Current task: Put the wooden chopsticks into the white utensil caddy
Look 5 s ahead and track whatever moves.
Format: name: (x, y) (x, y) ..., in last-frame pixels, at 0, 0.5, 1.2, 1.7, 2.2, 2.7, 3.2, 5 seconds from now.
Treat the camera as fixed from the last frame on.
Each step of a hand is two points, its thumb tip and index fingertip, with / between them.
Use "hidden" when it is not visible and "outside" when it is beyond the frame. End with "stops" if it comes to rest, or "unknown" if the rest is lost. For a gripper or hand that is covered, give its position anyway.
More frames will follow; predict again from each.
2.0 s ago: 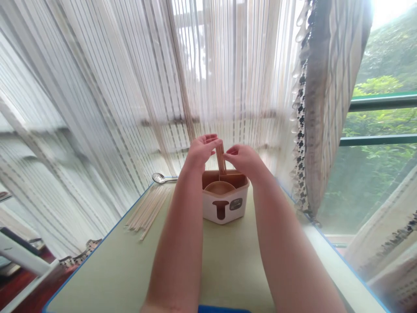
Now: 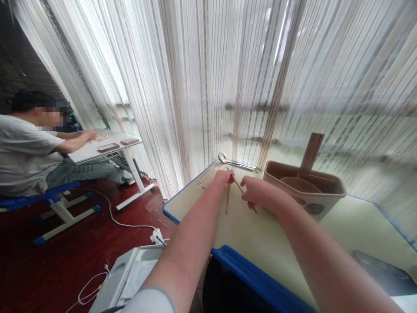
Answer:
brown wooden chopstick: (242, 193) (296, 128) (332, 128) (326, 141) (313, 148) (323, 153) (313, 151) hidden
brown wooden chopstick: (228, 197) (228, 197) (228, 197) (228, 197) hidden hidden hidden (243, 189)
left hand: (235, 170)/(234, 171) (289, 103)/(284, 108) (356, 115)/(354, 109) (334, 129)/(334, 125) (309, 145)/(310, 125) (325, 144)/(321, 139) (318, 142)/(312, 137) (237, 173)/(234, 174)
right hand: (246, 199)/(243, 186) (326, 163)/(318, 162) (322, 161)/(317, 161) (320, 160)/(316, 161) (320, 166)/(315, 167) (319, 160)/(313, 161) (307, 160)/(304, 160) (246, 196)/(242, 186)

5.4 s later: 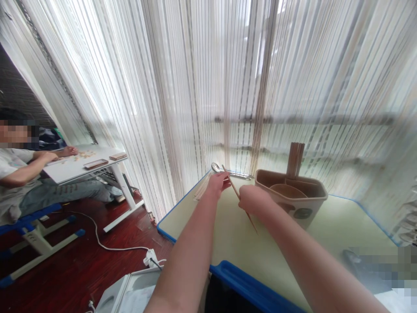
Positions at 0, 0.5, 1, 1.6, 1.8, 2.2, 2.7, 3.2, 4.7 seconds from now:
brown wooden chopstick: (239, 198) (303, 130) (323, 139) (309, 151) (307, 160) (308, 160) (304, 159) hidden hidden
left hand: (230, 172)/(230, 173) (299, 115)/(290, 115) (336, 128)/(329, 123) (309, 145)/(298, 135) (310, 147)/(303, 138) (312, 147)/(303, 139) (309, 148)/(302, 146) (256, 156)/(249, 152) (223, 188)/(224, 189)
right hand: (244, 204)/(242, 200) (309, 163)/(304, 166) (310, 163)/(307, 167) (302, 176)/(302, 176) (305, 172)/(301, 172) (305, 171)/(301, 173) (301, 167)/(296, 172) (326, 137)/(325, 131) (234, 190)/(233, 184)

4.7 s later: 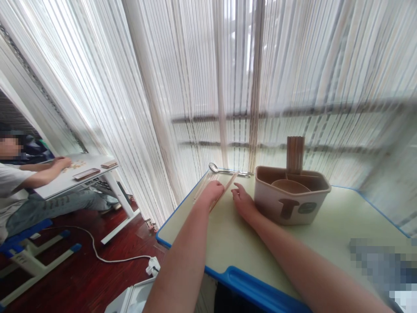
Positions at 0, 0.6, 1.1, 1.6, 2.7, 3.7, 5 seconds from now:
wrapped pair of pale chopsticks: (224, 190) (227, 195) (228, 192) (232, 189) (247, 157) (306, 140) (261, 159)
left hand: (223, 189)/(224, 190) (232, 193)/(231, 195) (233, 190)/(232, 195) (226, 184)/(225, 186) (230, 170)/(233, 176) (310, 161)/(307, 161) (267, 145)/(261, 143)
right hand: (234, 190)/(233, 184) (231, 192)/(234, 184) (235, 189)/(233, 187) (234, 188)/(234, 190) (253, 158)/(248, 161) (313, 134)/(308, 140) (263, 167)/(265, 171)

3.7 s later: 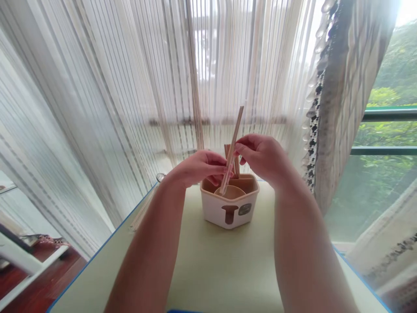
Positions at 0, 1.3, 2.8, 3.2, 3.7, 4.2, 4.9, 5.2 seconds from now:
wrapped pair of pale chopsticks: (233, 150) (202, 169) stops
wrapped pair of pale chopsticks: (159, 222) (159, 222) (159, 222) (159, 222) (158, 240) (177, 235) (167, 215) (163, 199)
left hand: (234, 171)/(235, 170) (203, 155)/(200, 153) (167, 180)/(168, 177) (157, 191)/(155, 192) (163, 197)/(163, 198) (170, 193)/(167, 196) (168, 185)/(167, 185) (162, 163)/(163, 161)
right hand: (236, 145)/(234, 150) (204, 177)/(207, 181) (186, 184)/(185, 187) (175, 220)/(170, 215) (167, 224)/(171, 219) (180, 220)/(181, 213) (171, 209)/(174, 205) (174, 197)/(176, 196)

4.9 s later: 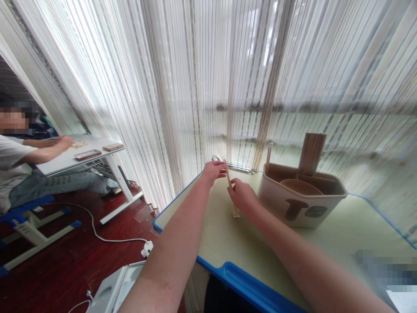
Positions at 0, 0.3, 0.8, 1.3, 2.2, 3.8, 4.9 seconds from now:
wrapped pair of pale chopsticks: (231, 189) (244, 172) (281, 141) (273, 155) (273, 158) (270, 159) (270, 159)
left hand: (229, 165)/(227, 165) (241, 140)/(238, 140) (296, 116)/(286, 116) (277, 137)/(271, 137) (278, 145)/(271, 144) (257, 152)/(255, 143) unknown
right hand: (230, 186)/(230, 184) (243, 174)/(243, 174) (277, 152)/(276, 158) (273, 175)/(273, 176) (271, 171)/(273, 172) (283, 149)/(278, 144) (234, 187)/(231, 185)

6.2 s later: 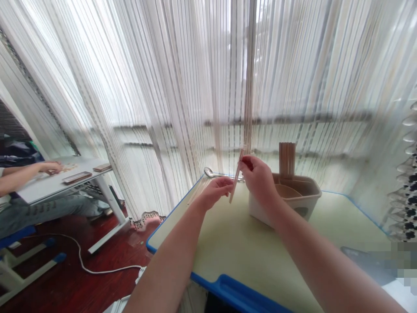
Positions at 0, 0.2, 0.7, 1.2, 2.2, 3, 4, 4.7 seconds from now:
wrapped pair of pale chopsticks: (237, 177) (239, 173) (247, 158) (270, 149) (257, 166) (258, 170) (257, 166) (257, 166)
left hand: (235, 187)/(235, 186) (237, 189)/(239, 189) (239, 183)/(239, 182) (242, 152)/(242, 155) (253, 155)/(251, 158) (257, 161)/(250, 162) (205, 199)/(202, 195) (211, 201)/(199, 196)
right hand: (239, 162)/(238, 161) (244, 157)/(243, 156) (257, 148)/(254, 147) (282, 135)/(277, 132) (263, 165)/(259, 166) (261, 162)/(259, 165) (223, 199)/(222, 196) (224, 196)/(222, 196)

